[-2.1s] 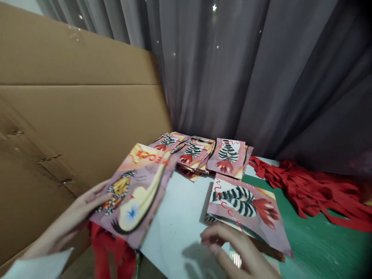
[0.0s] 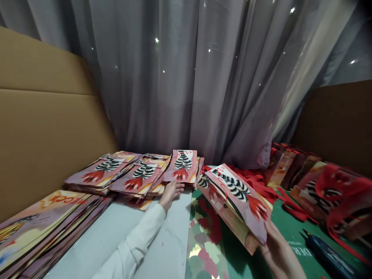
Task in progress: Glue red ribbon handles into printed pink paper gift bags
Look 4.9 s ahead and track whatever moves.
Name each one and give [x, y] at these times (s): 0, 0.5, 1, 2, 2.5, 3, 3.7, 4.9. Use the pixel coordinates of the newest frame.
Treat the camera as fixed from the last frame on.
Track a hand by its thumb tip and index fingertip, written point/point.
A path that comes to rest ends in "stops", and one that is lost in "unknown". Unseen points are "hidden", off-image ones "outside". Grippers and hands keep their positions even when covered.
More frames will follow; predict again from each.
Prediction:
pink zebra-flower gift bag: [237, 201] [239, 199] [239, 191] [219, 170] stops
pink zebra-flower gift bag: [182, 166] [184, 163] [185, 169] [188, 168] [189, 167] [185, 173] [183, 177] [190, 156]
left hand: [179, 179]/[181, 181] [179, 174]/[179, 177] [179, 182]/[180, 182] [189, 181]/[190, 182] [186, 187]/[186, 190] [176, 201]/[177, 197] [173, 202]/[169, 204] [188, 168]/[186, 164]
right hand: [262, 222]/[259, 216] [262, 223]/[260, 218] [263, 211]/[262, 206] [214, 179]/[214, 181] [216, 202]/[217, 204] [210, 215]/[210, 220] [209, 216]/[209, 222] [207, 219]/[206, 224]

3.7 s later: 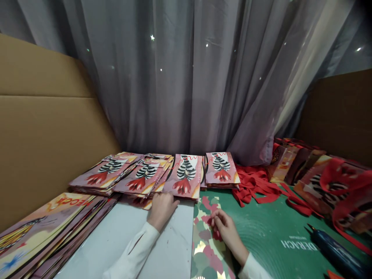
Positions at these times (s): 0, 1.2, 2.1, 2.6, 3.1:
pink zebra-flower gift bag: [185, 176] [191, 155] [186, 164] stops
left hand: [176, 200]/[173, 203] [190, 167]/[188, 163] [191, 144]/[186, 136] [152, 197]/[149, 177] [136, 198]/[139, 191]

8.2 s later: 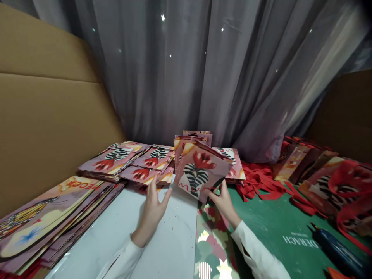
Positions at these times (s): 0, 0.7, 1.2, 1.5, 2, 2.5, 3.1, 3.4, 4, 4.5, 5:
pink zebra-flower gift bag: [229, 163] [229, 163] [227, 163] [229, 161] [232, 151] [219, 165] [214, 157] [215, 155] [218, 154] stops
pink zebra-flower gift bag: [201, 172] [191, 164] stops
pink zebra-flower gift bag: [144, 174] [140, 180] [140, 181] [140, 181] [140, 181] [141, 181] [140, 181] [138, 178] [132, 167] [152, 198] [212, 235]
left hand: [169, 188]/[157, 174] [143, 187]/[148, 182] [146, 186]/[148, 182] [145, 187]/[147, 182] [145, 187]/[147, 182] [146, 187]/[147, 182] [144, 187]/[148, 181] [143, 183]/[146, 178] [118, 169]/[122, 163] [92, 187]/[106, 173] [205, 222]/[204, 198]
right hand: [207, 188]/[214, 176] [200, 174]/[203, 174] [219, 183]/[217, 180] [234, 173]/[229, 166] [239, 135]/[244, 136] [220, 148]/[225, 147] [212, 140]/[216, 138] [218, 128]/[218, 130] [206, 184]/[205, 191] [202, 187]/[196, 181] [214, 213]/[218, 192]

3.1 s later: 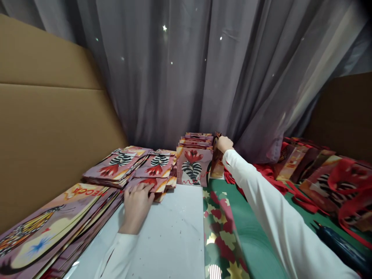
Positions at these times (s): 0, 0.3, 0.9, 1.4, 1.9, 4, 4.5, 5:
pink zebra-flower gift bag: [146, 185] [145, 182] [141, 171] [167, 200] [224, 235] [274, 268] [270, 271] [236, 247]
left hand: [151, 191]/[154, 185] [150, 187]/[152, 182] [129, 174]/[131, 168] [113, 192]/[120, 179] [218, 222]/[212, 199] [218, 258]/[233, 230] [208, 263]/[212, 223] [179, 230]/[180, 203]
right hand: [215, 142]/[219, 141] [221, 130]/[221, 133] [213, 185]/[213, 193] [211, 189]/[204, 184] [223, 213]/[225, 193] unknown

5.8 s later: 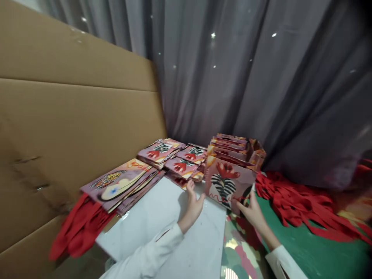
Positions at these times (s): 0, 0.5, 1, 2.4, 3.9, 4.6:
pink butterfly gift bag with red handles: [115, 181] [115, 181] [119, 180] [125, 179] [104, 207] [108, 197]
stack of butterfly gift bags with red handles: [126, 190] [126, 190] [132, 189] [136, 187] [124, 210] [126, 202]
left hand: [202, 195]/[193, 181] [141, 185]/[143, 178] [138, 185]/[137, 173] [136, 191]/[144, 184] [129, 229]/[124, 206] [120, 212]/[125, 191]
right hand: [235, 198]/[241, 189] [229, 196]/[237, 191] [229, 197]/[240, 188] [230, 198]/[239, 189] [168, 195]/[170, 189] [164, 183]/[162, 181]

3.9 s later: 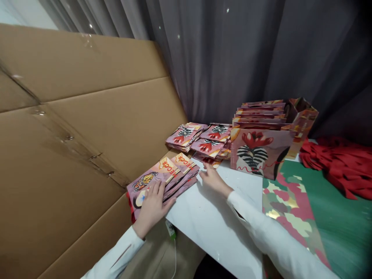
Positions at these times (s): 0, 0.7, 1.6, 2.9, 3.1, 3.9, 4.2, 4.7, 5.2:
pink butterfly gift bag with red handles: [150, 183] [150, 177] [146, 181] [148, 171] [148, 171] [148, 182] [148, 181] [152, 173] [157, 175]
stack of butterfly gift bags with red handles: [165, 184] [164, 180] [164, 181] [153, 173] [153, 174] [162, 182] [161, 181] [157, 176] [164, 178]
pink butterfly gift bag with red handles: hidden hidden [175, 183] [174, 184] [176, 185] [181, 191] [180, 190] [177, 190] [177, 190]
left hand: [174, 198]/[166, 182] [164, 187]/[163, 171] [165, 192]/[164, 185] [150, 181]/[154, 176] [150, 182]/[154, 178] [158, 193]/[163, 189] [158, 192]/[163, 189] [155, 184]/[159, 178] [162, 186]/[167, 182]
right hand: [199, 172]/[200, 167] [193, 162]/[191, 160] [189, 164]/[189, 167] [192, 173]/[194, 168] [193, 168]/[195, 168] [197, 174]/[195, 171] [196, 168]/[196, 169] [195, 169]/[195, 169] [193, 167]/[193, 168]

